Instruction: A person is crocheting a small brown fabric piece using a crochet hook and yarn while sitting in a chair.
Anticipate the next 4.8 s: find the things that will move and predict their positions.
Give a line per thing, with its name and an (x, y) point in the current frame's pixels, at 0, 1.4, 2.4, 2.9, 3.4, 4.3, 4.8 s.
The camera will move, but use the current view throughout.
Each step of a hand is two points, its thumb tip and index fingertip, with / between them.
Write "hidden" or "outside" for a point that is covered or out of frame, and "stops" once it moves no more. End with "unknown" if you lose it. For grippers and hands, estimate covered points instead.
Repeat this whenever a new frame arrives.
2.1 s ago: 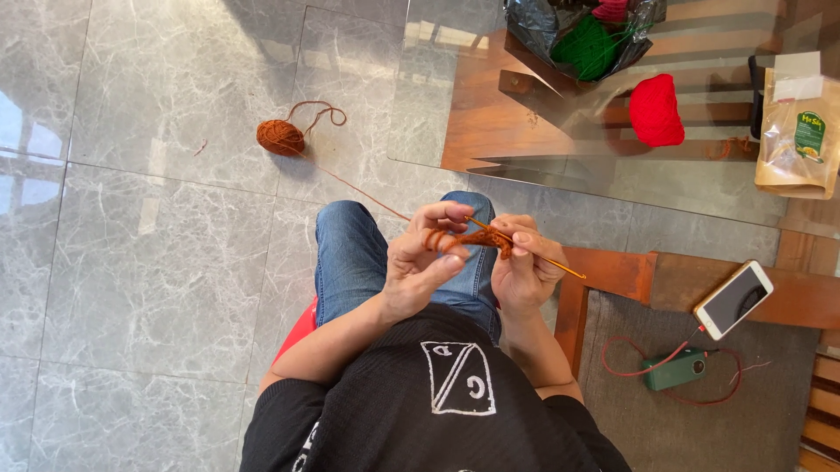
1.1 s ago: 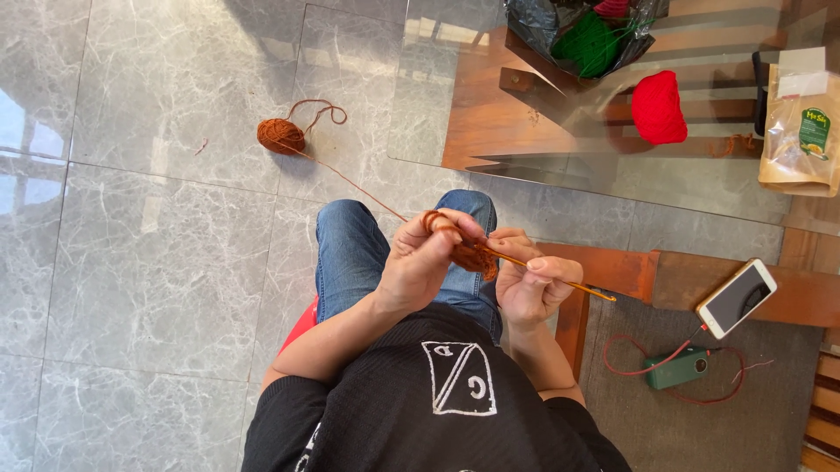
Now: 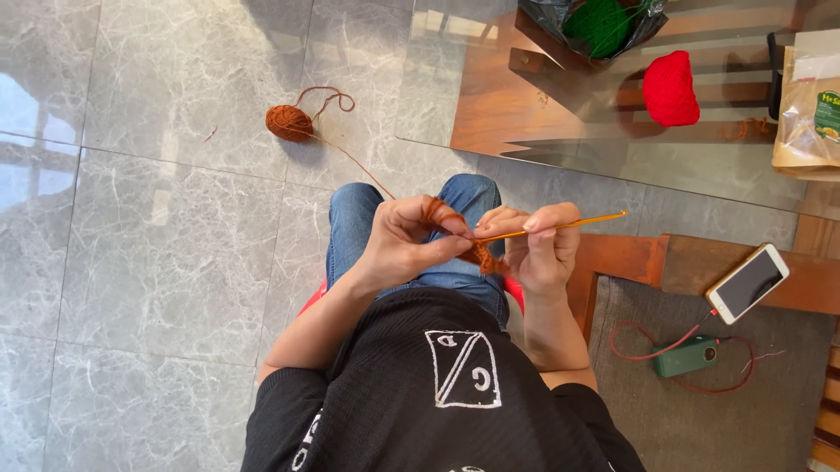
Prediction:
gold crochet hook: (549, 227) (395, 273) (374, 228) (386, 221) (410, 216) (410, 238) (410, 234)
small brown crocheted piece: (480, 254) (340, 257) (330, 257) (359, 245) (375, 255) stops
left hand: (471, 244)/(464, 229) (340, 258)/(313, 261) (353, 242)/(295, 220) (337, 253)/(305, 221) (347, 244)/(337, 253) (373, 250)/(331, 217) (369, 252)/(325, 221)
right hand: (553, 233)/(536, 229) (364, 265)/(364, 266) (363, 230)/(359, 229) (378, 223)/(371, 226) (393, 223)/(388, 227) (398, 240)/(392, 234) (404, 235)/(395, 229)

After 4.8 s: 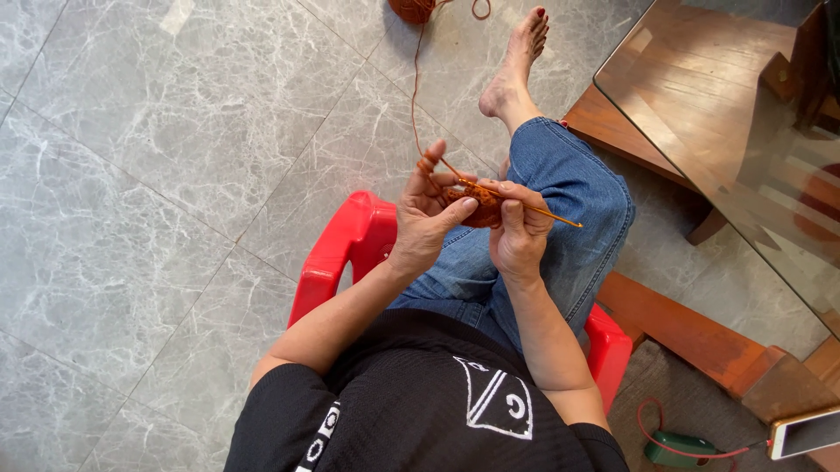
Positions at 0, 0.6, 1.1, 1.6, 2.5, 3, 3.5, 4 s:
gold crochet hook: (521, 203) (533, 218) (533, 224) (537, 231) (537, 221) (518, 231) (540, 228) (542, 221)
small brown crocheted piece: (478, 207) (484, 208) (485, 211) (483, 213) (489, 220) (471, 224) (487, 225) (506, 237)
left hand: (475, 202)/(439, 142) (473, 200)/(440, 146) (477, 201)/(462, 158) (471, 202)/(462, 178) (499, 224)/(453, 151) (493, 220)/(470, 164) (504, 235)/(455, 155) (500, 235)/(486, 173)
right hand: (514, 201)/(505, 190) (518, 210)/(510, 194) (518, 218)/(511, 204) (524, 227)/(517, 214) (535, 223)/(522, 213) (505, 229)/(494, 212) (524, 223)/(514, 214) (540, 223)/(533, 215)

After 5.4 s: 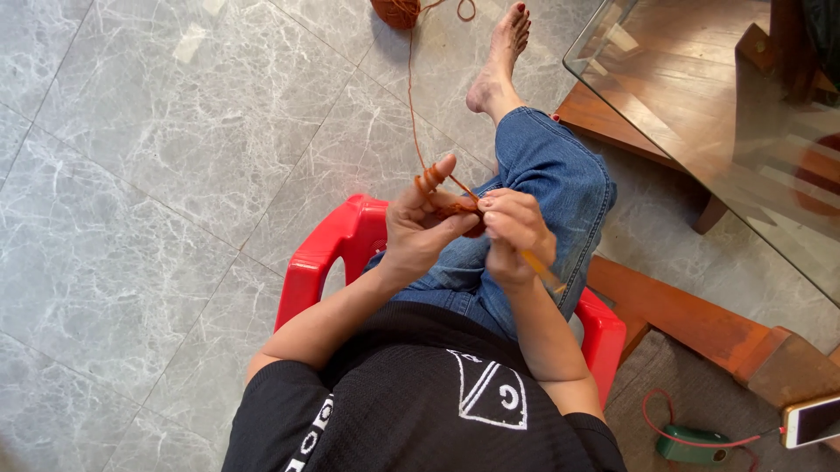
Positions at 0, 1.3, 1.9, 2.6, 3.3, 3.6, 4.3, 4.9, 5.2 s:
gold crochet hook: (521, 250) (545, 221) (529, 213) (514, 242) (522, 275) (539, 275) (513, 226) (579, 231) (652, 279)
small brown crocheted piece: (466, 216) (461, 221) (478, 226) (466, 234) (449, 234) (441, 244) (462, 223) (552, 281) (620, 334)
left hand: (481, 221)/(452, 159) (464, 223)/(458, 166) (485, 236)/(472, 167) (477, 230)/(466, 169) (466, 226)/(462, 173) (458, 234)/(467, 193) (494, 234)/(471, 182) (437, 220)/(443, 206) (427, 256)/(433, 204)
right hand: (489, 230)/(484, 220) (536, 223)/(520, 218) (521, 214)/(509, 210) (499, 241)/(493, 232) (499, 268)/(499, 256) (524, 271)/(515, 259) (507, 228)/(494, 223) (587, 229)/(565, 234) (667, 294)/(641, 295)

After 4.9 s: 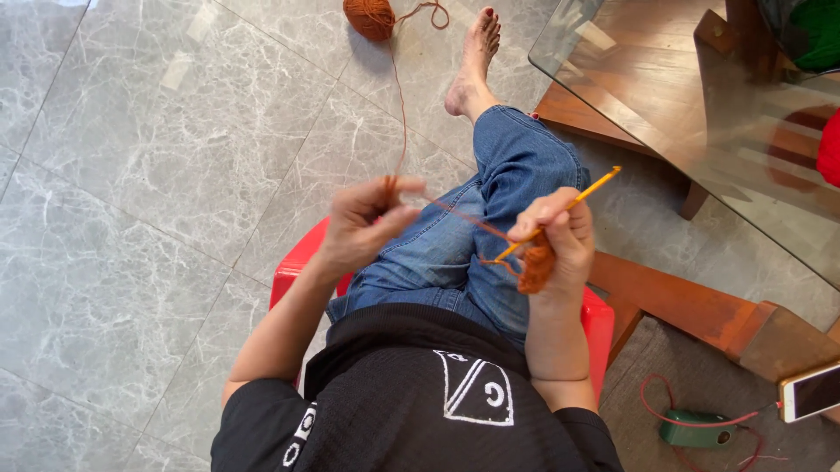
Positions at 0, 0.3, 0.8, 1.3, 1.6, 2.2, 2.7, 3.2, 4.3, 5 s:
gold crochet hook: (558, 214) (630, 253) (713, 343) (707, 352) (708, 356) (601, 171) (593, 183) (603, 203) (537, 243) (533, 224)
small brown crocheted piece: (535, 265) (604, 310) (641, 417) (637, 419) (638, 419) (558, 228) (562, 244) (570, 261) (484, 236) (483, 229)
left hand: (418, 213)/(423, 199) (405, 244)/(408, 193) (501, 410)/(534, 373) (491, 383)/(502, 357) (488, 368)/(488, 347) (348, 130)/(349, 120) (448, 228)/(428, 252) (378, 213)/(376, 250) (490, 255)/(446, 131) (480, 235)/(445, 143)
right hand: (565, 210)/(545, 219) (645, 266)/(621, 270) (684, 379)/(661, 377) (694, 405)/(666, 403) (699, 403)/(673, 402) (583, 173)/(572, 179) (578, 191)/(561, 197) (596, 220)/(570, 225) (508, 237)/(510, 225) (542, 228)/(528, 225)

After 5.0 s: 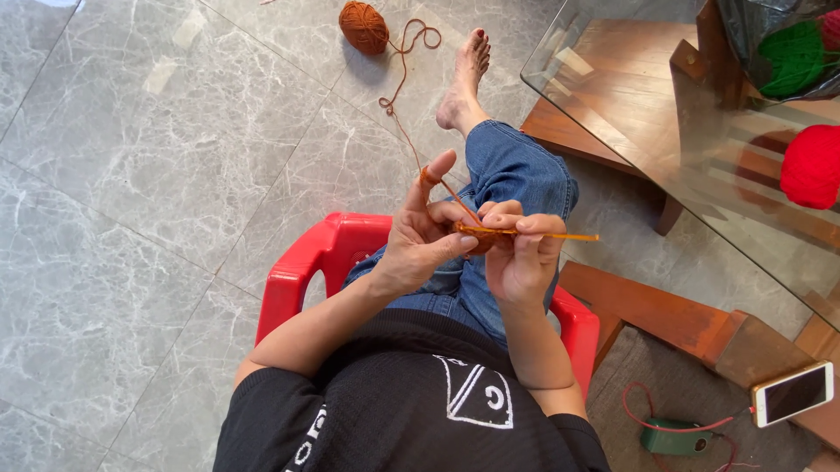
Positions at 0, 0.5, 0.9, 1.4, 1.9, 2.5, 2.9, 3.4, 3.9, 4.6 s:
gold crochet hook: (528, 233) (552, 239) (547, 263) (503, 280) (503, 276) (567, 271) (539, 238) (508, 276) (557, 270) (552, 310)
small brown crocheted piece: (479, 237) (471, 242) (468, 243) (463, 229) (468, 242) (473, 244) (487, 242) (472, 246) (475, 255) (459, 261)
left hand: (476, 243)/(443, 154) (464, 245)/(448, 165) (463, 245)/(454, 177) (476, 235)/(418, 160) (482, 250)/(432, 161) (478, 247)/(468, 179) (490, 250)/(472, 177) (496, 253)/(481, 189) (483, 268)/(475, 179) (479, 261)/(491, 218)
right hand: (536, 237)/(522, 234) (548, 242)/(532, 237) (519, 268)/(512, 255) (475, 271)/(484, 259) (482, 270)/(486, 267) (559, 280)/(542, 261) (534, 240)/(523, 235) (493, 264)/(484, 267) (551, 277)/(542, 266) (533, 305)/(530, 294)

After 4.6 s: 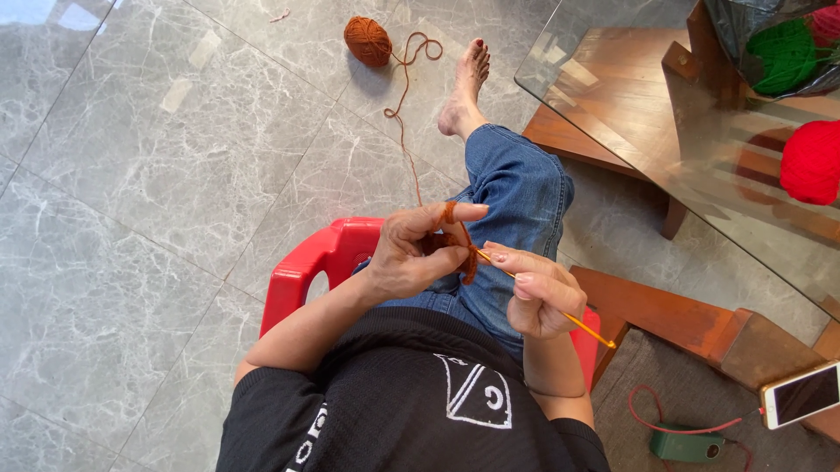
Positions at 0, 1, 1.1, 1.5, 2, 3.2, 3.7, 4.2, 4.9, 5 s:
gold crochet hook: (545, 299) (543, 253) (539, 266) (545, 257) (559, 273) (593, 304) (552, 244) (604, 245) (676, 175) (630, 169)
small brown crocheted piece: (454, 253) (492, 249) (489, 252) (502, 254) (493, 250) (465, 256) (501, 241) (566, 295) (611, 204) (573, 198)
left hand: (474, 253)/(484, 210) (492, 251)/(486, 198) (497, 254)/(492, 207) (503, 246)/(495, 182) (491, 245)/(487, 198) (482, 272)/(500, 255) (524, 243)/(511, 229) (455, 251)/(481, 232) (272, 97)/(294, 58) (422, 121)/(431, 62)
right hand: (526, 294)/(523, 284) (540, 257)/(531, 251) (519, 260)/(517, 252) (537, 264)/(536, 254) (549, 277)/(547, 263) (573, 306)/(561, 295) (540, 246)/(527, 240) (601, 249)/(583, 252) (664, 171)/(657, 167) (615, 163)/(600, 164)

